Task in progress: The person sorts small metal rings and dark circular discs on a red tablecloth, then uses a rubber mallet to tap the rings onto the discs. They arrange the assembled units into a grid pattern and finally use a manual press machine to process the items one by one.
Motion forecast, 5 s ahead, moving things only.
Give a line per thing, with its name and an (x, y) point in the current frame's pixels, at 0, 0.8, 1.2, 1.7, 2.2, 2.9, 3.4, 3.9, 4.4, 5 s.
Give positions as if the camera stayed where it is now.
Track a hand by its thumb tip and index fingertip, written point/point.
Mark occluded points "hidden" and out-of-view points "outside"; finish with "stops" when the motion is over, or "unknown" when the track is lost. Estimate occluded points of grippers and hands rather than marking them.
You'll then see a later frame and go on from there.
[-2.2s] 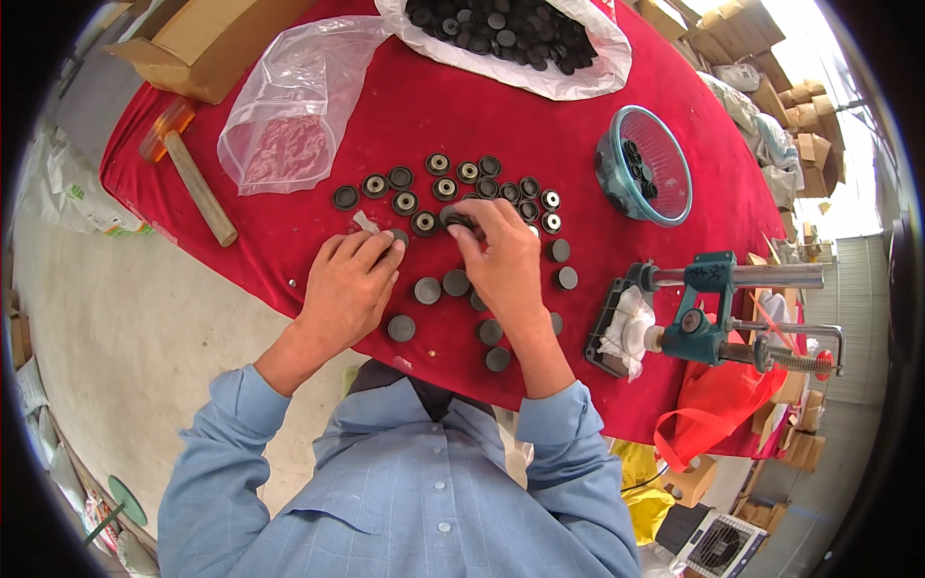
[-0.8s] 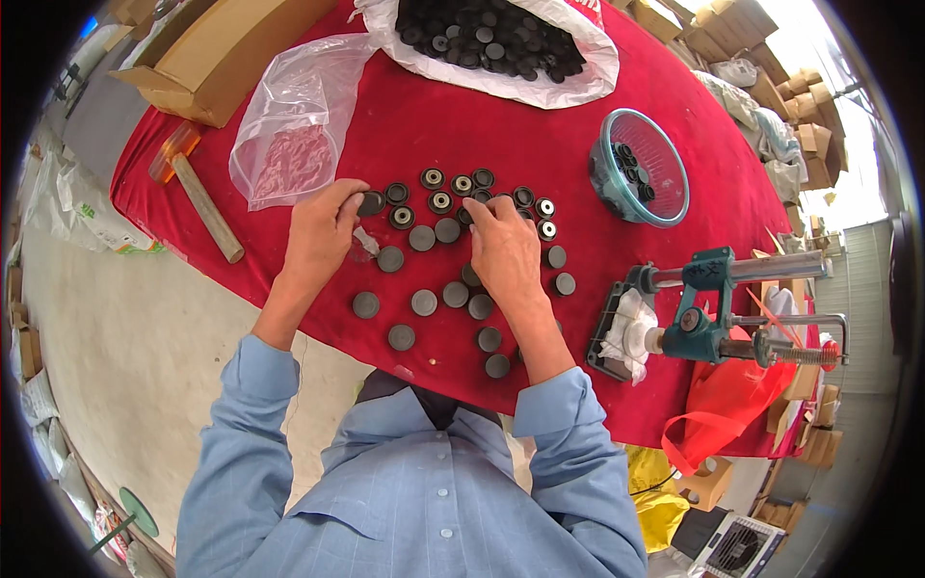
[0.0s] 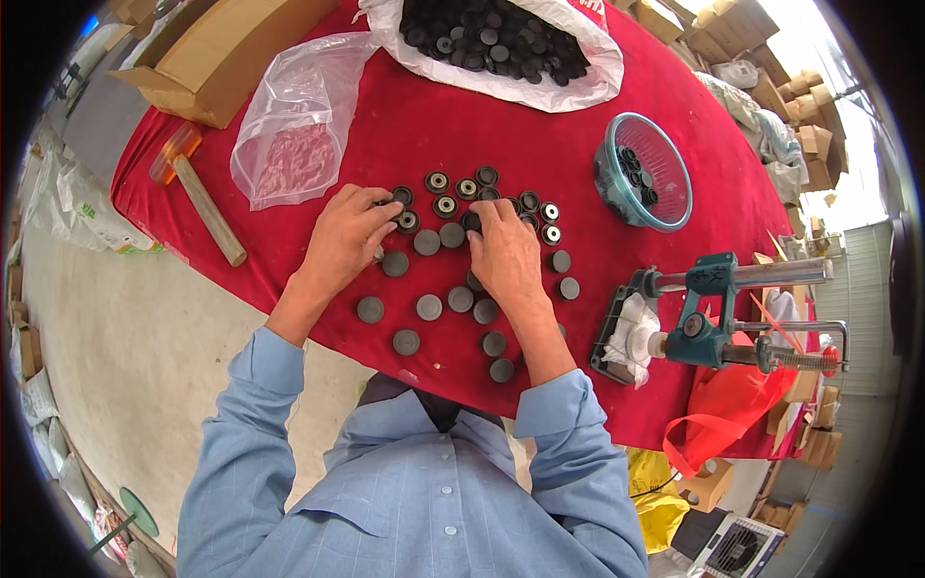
dark round disc: (487, 202) (487, 202) (487, 202) (487, 202) (487, 202) (487, 202) (487, 202) (487, 202) (489, 198) (436, 179)
dark round disc: (487, 176) (487, 176) (487, 176) (487, 176) (492, 174) (467, 187) stops
dark round disc: (471, 220) (448, 201) stops
dark round disc: (402, 197) (402, 197) (402, 197) (402, 197) (400, 203) (391, 200) (406, 223) stops
left hand: (388, 226)/(396, 203) (372, 223)/(374, 211) (370, 231)/(388, 211) (368, 229)/(383, 210) (398, 205)/(397, 186) (398, 207)/(399, 185) (399, 232)/(411, 218) (387, 245)/(410, 228) (388, 245)/(407, 231) (391, 252)/(411, 233)
right hand: (471, 236)/(477, 210) (453, 203)/(452, 191) (456, 224)/(449, 208) (467, 203)/(463, 183) (487, 176)/(492, 164) (483, 206)/(471, 189) (478, 214)/(469, 186) (525, 187)/(518, 164) (486, 204)/(490, 184) (446, 180)/(440, 169)

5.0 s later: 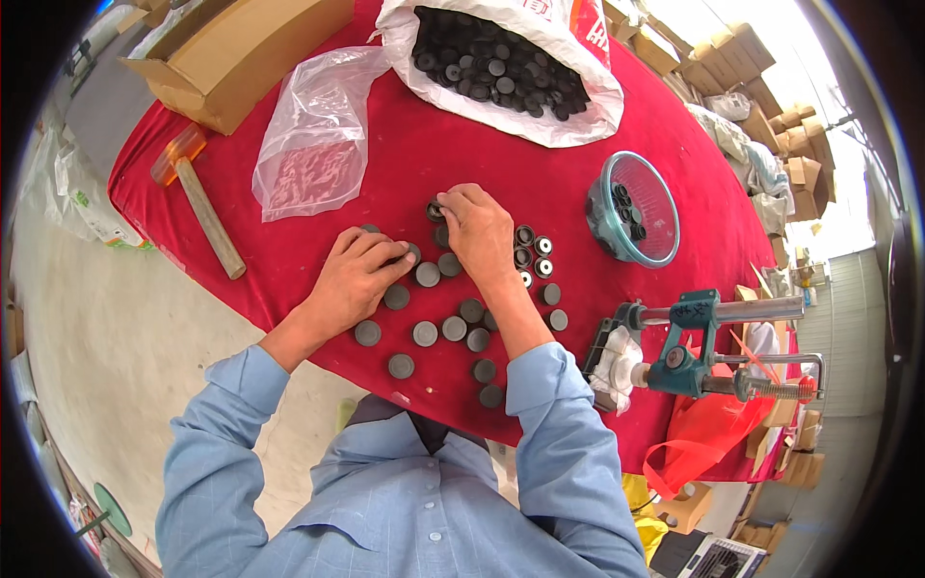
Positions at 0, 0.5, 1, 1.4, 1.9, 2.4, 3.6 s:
dark round disc: hidden hidden hidden hidden (498, 244) (497, 246) (476, 259)
right hand: (445, 209)/(441, 197) (456, 233)/(441, 208) (450, 226)/(439, 215) (515, 262)/(520, 249) (496, 265)/(501, 249) (495, 250)/(503, 231) (482, 283)/(477, 263)

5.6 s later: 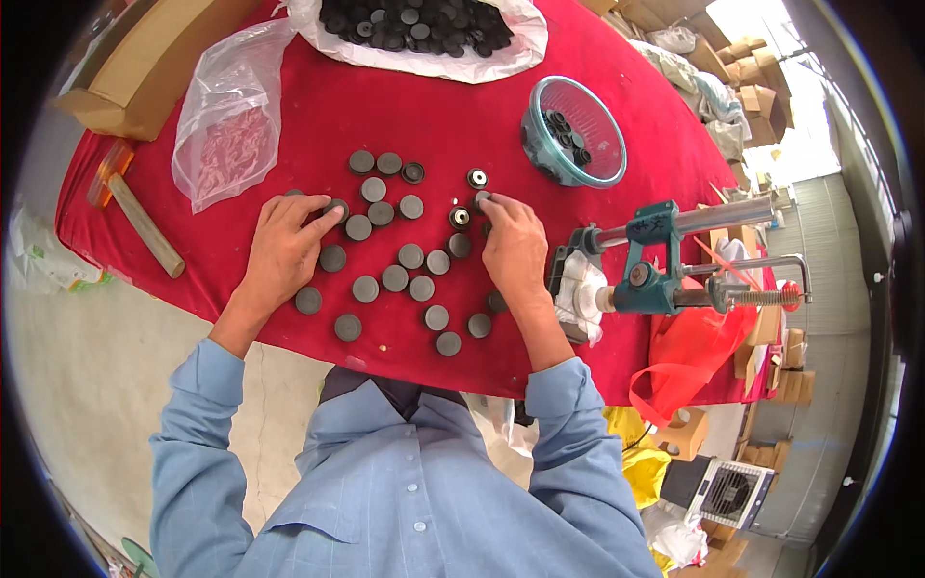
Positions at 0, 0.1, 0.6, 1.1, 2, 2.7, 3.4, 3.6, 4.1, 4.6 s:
dark round disc: (413, 172) (413, 172) (442, 180) (463, 217) stops
dark round disc: hidden hidden hidden hidden hidden hidden hidden (552, 135) (477, 176) (476, 179)
left hand: (310, 234)/(337, 210) (310, 233)/(336, 207) (263, 200)/(276, 177) (299, 210)/(308, 197) stops
right hand: (492, 219)/(487, 193) (476, 202)/(476, 176) (442, 184)/(449, 164) (467, 219)/(469, 211) (577, 133)/(581, 120) (548, 165)/(548, 163) (539, 137)/(536, 136) (549, 137)/(545, 130) (486, 180)/(481, 165) (492, 212)/(480, 178)

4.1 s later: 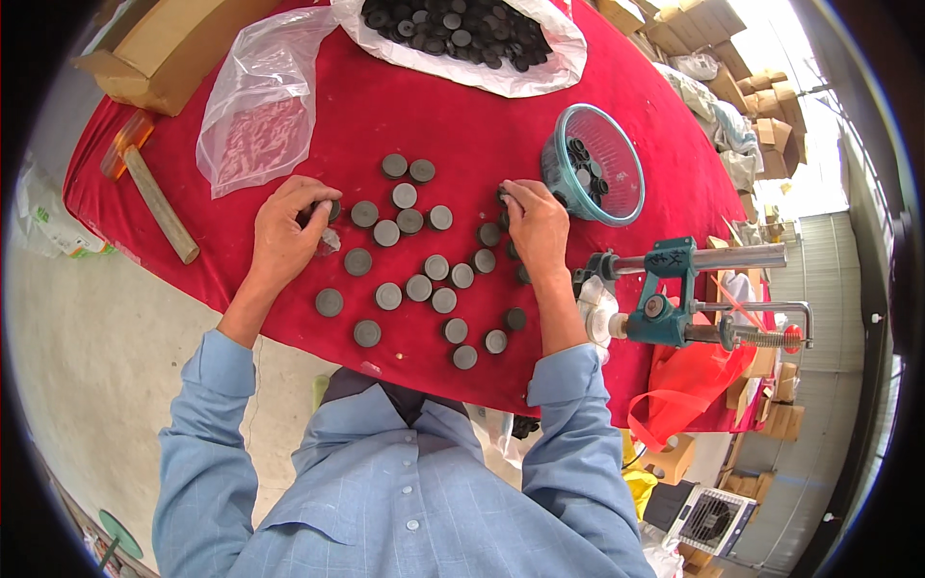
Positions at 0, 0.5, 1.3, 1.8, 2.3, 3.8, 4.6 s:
dark round disc: (439, 217) (439, 217) (439, 217) (434, 182) hidden hidden hidden
dark round disc: (410, 220) (410, 220) (410, 220) (431, 209) hidden hidden hidden
dark round disc: (386, 233) (386, 233) (386, 233) (410, 199) hidden hidden hidden
dark round disc: (364, 214) (364, 214) (364, 214) (384, 191) hidden hidden hidden
dark round disc: (357, 262) (357, 262) (357, 262) (404, 225) hidden hidden hidden
dark round disc: (367, 332) (367, 332) (367, 332) (390, 278) hidden hidden hidden
dark round disc: (387, 296) (387, 296) (387, 296) (415, 262) hidden hidden hidden
dark round disc: (418, 288) (418, 288) (418, 288) (427, 238) hidden hidden hidden
dark round disc: (437, 267) (437, 267) (437, 267) (459, 226) hidden hidden hidden
dark round disc: (444, 299) (444, 299) (444, 299) (462, 280) hidden hidden hidden
dark round disc: (461, 275) (461, 275) (461, 275) (455, 250) hidden hidden hidden
dark round disc: (484, 260) (484, 260) (484, 260) (475, 236) hidden hidden hidden
dark round disc: (511, 219) (511, 219) (511, 219) (498, 203) hidden hidden hidden
dark round disc: (496, 341) (496, 341) (491, 338) (465, 286) hidden hidden hidden
dark round disc: (455, 331) (455, 331) (455, 331) (442, 297) hidden hidden hidden
left hand: (324, 206)/(334, 195) (320, 207)/(331, 196) (379, 358)/(343, 237) (402, 291)/(372, 182) (419, 204)/(432, 156) (460, 263)/(485, 231) (468, 284)/(490, 255)
right hand: (513, 196)/(509, 180) (514, 228)/(506, 193) (445, 345)/(529, 278) (430, 286)/(502, 210) (475, 210)/(480, 174) (508, 276)/(510, 261) (509, 279)/(511, 264)

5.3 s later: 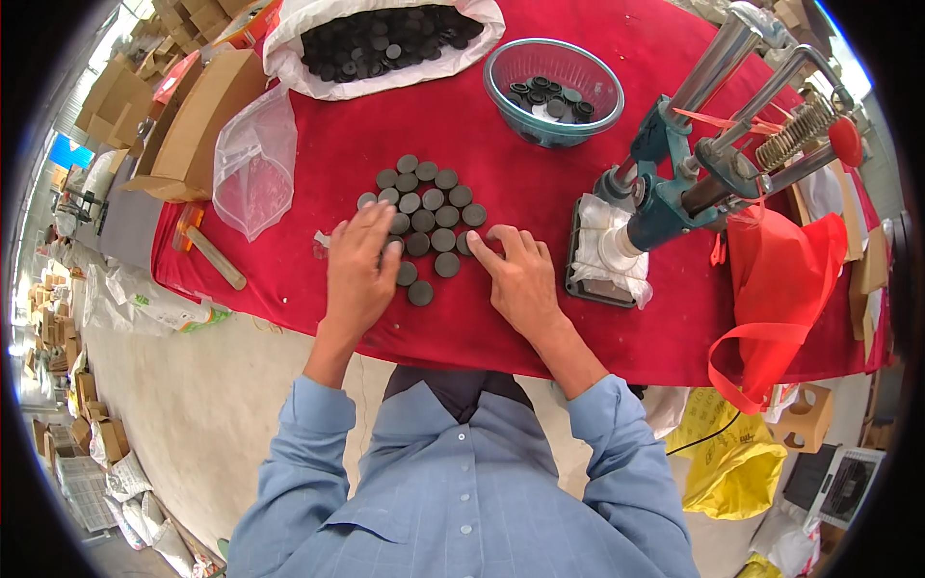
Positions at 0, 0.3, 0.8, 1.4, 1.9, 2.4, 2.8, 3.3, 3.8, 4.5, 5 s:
left hand: (391, 245)/(390, 209) (426, 235)/(417, 200) (445, 238)/(438, 196) (358, 212)/(349, 182) (394, 223)/(395, 197) (389, 221)/(393, 201) (384, 216)/(389, 194) (380, 316)/(336, 280) (427, 300)/(354, 244) (436, 281)/(427, 241) (409, 194)/(397, 158)

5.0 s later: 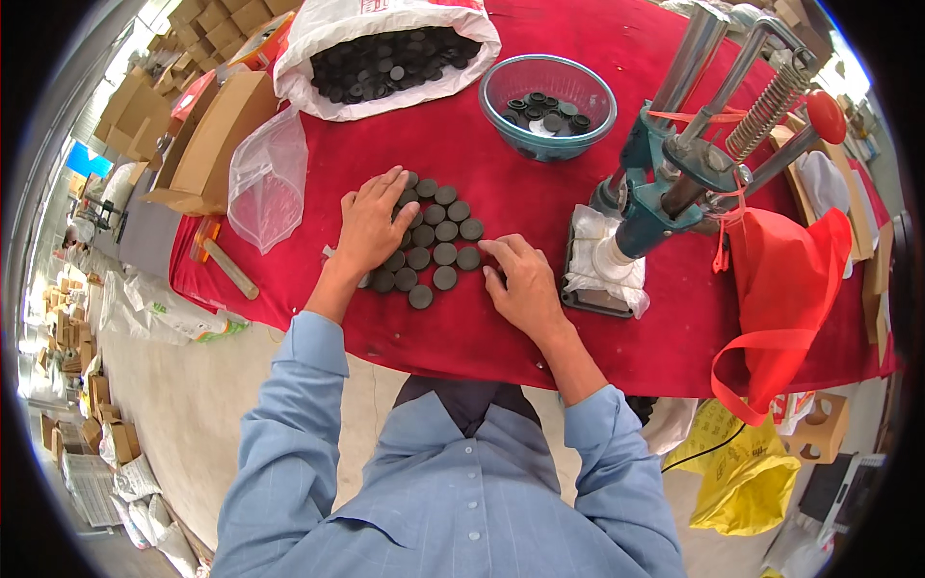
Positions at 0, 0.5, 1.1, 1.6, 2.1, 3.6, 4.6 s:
left hand: (412, 211)/(401, 176) (420, 211)/(410, 172) (406, 238)/(405, 201) (354, 216)/(346, 180) (412, 228)/(413, 197) (412, 228)/(409, 195) (382, 220)/(384, 186)

